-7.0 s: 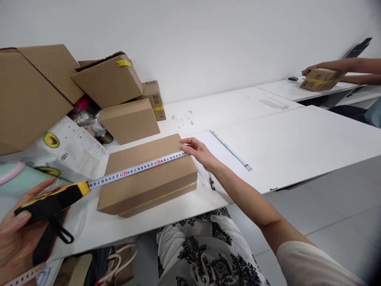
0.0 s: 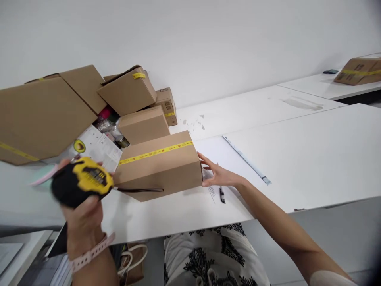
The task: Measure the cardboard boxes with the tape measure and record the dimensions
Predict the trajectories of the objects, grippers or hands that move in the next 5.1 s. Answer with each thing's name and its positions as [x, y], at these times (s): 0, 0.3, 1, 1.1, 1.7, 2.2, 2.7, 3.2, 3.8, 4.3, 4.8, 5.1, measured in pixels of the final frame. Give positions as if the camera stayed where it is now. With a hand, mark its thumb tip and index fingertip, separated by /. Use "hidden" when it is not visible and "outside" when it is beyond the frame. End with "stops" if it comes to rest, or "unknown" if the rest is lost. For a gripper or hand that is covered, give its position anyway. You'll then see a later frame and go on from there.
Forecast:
yellow and black tape measure: [82, 182] [99, 207] [122, 150] [132, 145] [156, 135] stops
cardboard box with yellow tape stripe: [160, 166] [158, 166] [152, 151] stops
black and clear pen: [221, 193] [221, 193] [221, 193] [221, 193] [221, 193] [227, 180] [227, 187] stops
left hand: [105, 187]/[79, 158] [91, 215]/[97, 189] [136, 158]/[116, 139] [145, 153]/[124, 131] [171, 148]/[167, 136] [211, 194]/[211, 182] stops
right hand: [203, 183]/[198, 150] [200, 178]/[193, 158] [193, 142]/[196, 147] [205, 149]/[211, 153] [218, 164]/[215, 165] [229, 171]/[224, 179] [212, 188]/[223, 194] [215, 189]/[224, 195] stops

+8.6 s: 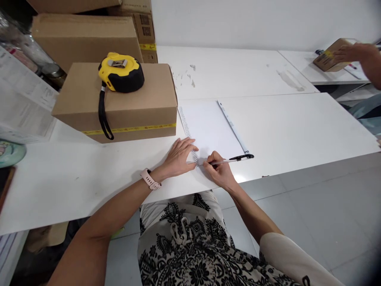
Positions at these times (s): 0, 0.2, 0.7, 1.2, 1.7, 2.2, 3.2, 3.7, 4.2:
yellow and black tape measure: [121, 73] [121, 73] [121, 73] [121, 73] [120, 70] [115, 69] [63, 144] [17, 117] hidden
cardboard box with yellow tape stripe: [118, 102] [118, 102] [118, 102] [118, 102] [118, 102] [118, 102] [118, 102] [122, 108] [159, 152]
black and clear pen: [227, 160] [227, 161] [236, 161] [215, 146] stops
left hand: [193, 163]/[197, 152] [193, 163]/[197, 152] [192, 163]/[197, 152] [156, 110]/[144, 80] [149, 84]/[112, 59] [139, 81]/[101, 54] [7, 212]/[16, 127] outside unknown
right hand: [204, 162]/[210, 166] [204, 162]/[211, 166] [208, 157]/[212, 160] [223, 140]/[213, 129] [221, 139]/[212, 134] [222, 138]/[215, 130] [189, 129]/[184, 124] [177, 103]/[172, 98] [245, 123]/[220, 119]

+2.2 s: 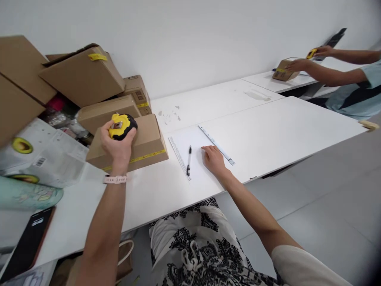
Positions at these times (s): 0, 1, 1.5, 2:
yellow and black tape measure: [123, 127] [93, 176] [71, 166] hidden
cardboard box with yellow tape stripe: [131, 145] [131, 145] [127, 148] [143, 167]
left hand: [135, 131]/[114, 124] [74, 204]/[76, 168] [61, 180]/[66, 164] unknown
right hand: [207, 153]/[201, 149] [170, 152]/[168, 149] [160, 138]/[159, 134] [184, 142]/[177, 142]

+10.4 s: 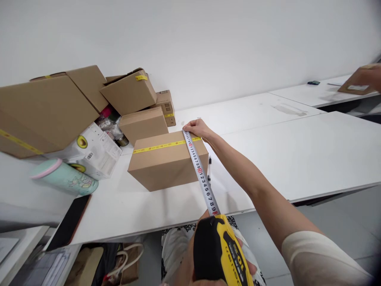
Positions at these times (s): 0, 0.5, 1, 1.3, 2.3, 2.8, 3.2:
yellow and black tape measure: hidden hidden [223, 255] [205, 202] [187, 171] [188, 172] [191, 174]
black and clear pen: [210, 169] [210, 169] [210, 169] [210, 169] [209, 169] [233, 156] [265, 117]
right hand: [183, 130]/[185, 130] [183, 130]/[185, 130] [182, 125]/[185, 127] [216, 105]/[212, 103] [215, 168]/[212, 172] [232, 153]/[234, 153] [274, 107]/[259, 107]

